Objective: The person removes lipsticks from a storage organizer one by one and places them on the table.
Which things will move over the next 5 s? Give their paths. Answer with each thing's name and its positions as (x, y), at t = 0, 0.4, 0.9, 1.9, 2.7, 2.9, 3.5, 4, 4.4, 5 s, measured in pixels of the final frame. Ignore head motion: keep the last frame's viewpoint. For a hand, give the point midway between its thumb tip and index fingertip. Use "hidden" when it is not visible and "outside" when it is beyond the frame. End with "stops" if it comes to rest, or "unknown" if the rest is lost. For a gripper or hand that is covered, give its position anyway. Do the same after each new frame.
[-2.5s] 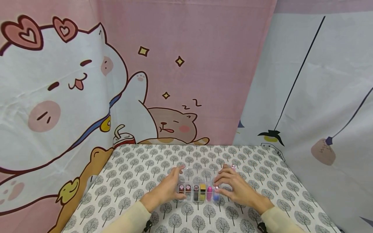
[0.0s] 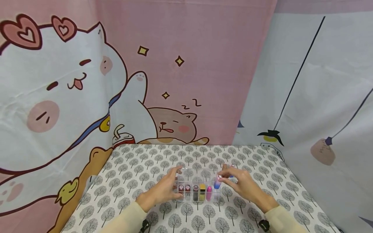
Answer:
pink and blue gradient lipstick: (218, 183) (219, 180) (221, 175) (235, 166) (239, 165) (239, 165) (240, 167) (239, 169) stops
right hand: (224, 179) (225, 176) (229, 171) (242, 162) (246, 160) (246, 159) (246, 162) (245, 164) (245, 165) (244, 167)

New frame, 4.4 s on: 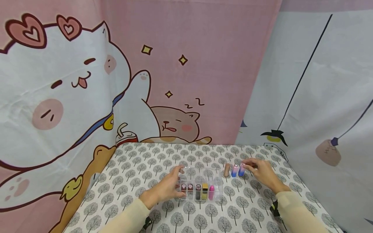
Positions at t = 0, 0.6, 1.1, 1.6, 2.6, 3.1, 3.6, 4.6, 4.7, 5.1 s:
right hand: (247, 165) (247, 167) (247, 167) (246, 165) (241, 167) (232, 174) (224, 180) (217, 188) stops

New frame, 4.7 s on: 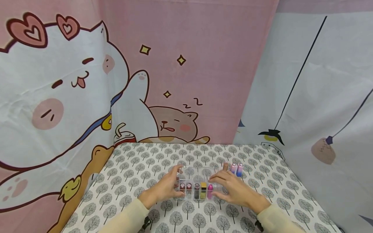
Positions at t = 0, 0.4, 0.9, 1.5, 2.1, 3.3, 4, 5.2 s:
hot pink lipstick: (210, 192) (210, 192) (210, 192) (210, 192) (209, 191) (213, 181) (217, 175) (231, 164)
right hand: (215, 188) (214, 188) (213, 188) (213, 188) (213, 187) (218, 179) (222, 173) (239, 160)

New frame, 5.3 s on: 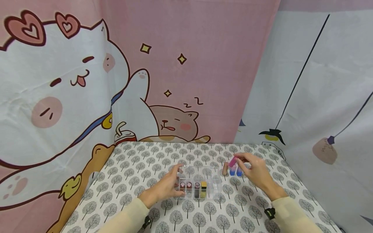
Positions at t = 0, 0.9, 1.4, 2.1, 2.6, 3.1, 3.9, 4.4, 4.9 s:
hot pink lipstick: (233, 162) (242, 158) (247, 158) (248, 163) (248, 168) stops
right hand: (240, 159) (249, 154) (254, 154) (254, 160) (254, 163) (253, 165) (253, 165) (253, 164) (250, 163)

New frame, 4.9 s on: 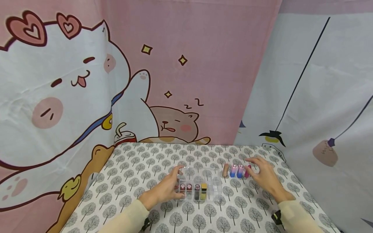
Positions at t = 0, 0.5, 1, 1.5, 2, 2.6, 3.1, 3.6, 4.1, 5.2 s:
right hand: (250, 164) (242, 166) (235, 171) (228, 176) (221, 179) (212, 184) (207, 187) (205, 188) (205, 188) (207, 185)

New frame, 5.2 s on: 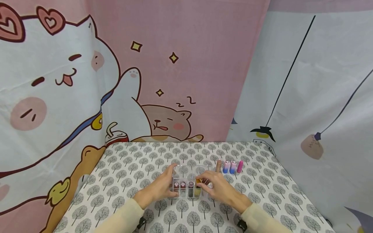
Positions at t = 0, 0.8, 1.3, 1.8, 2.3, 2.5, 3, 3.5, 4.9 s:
gold lipstick with black band: (198, 187) (202, 179) (210, 173) (216, 168) (220, 167) (221, 169) (221, 173) stops
right hand: (201, 183) (207, 175) (216, 169) (221, 165) (226, 164) (226, 165) (225, 169) stops

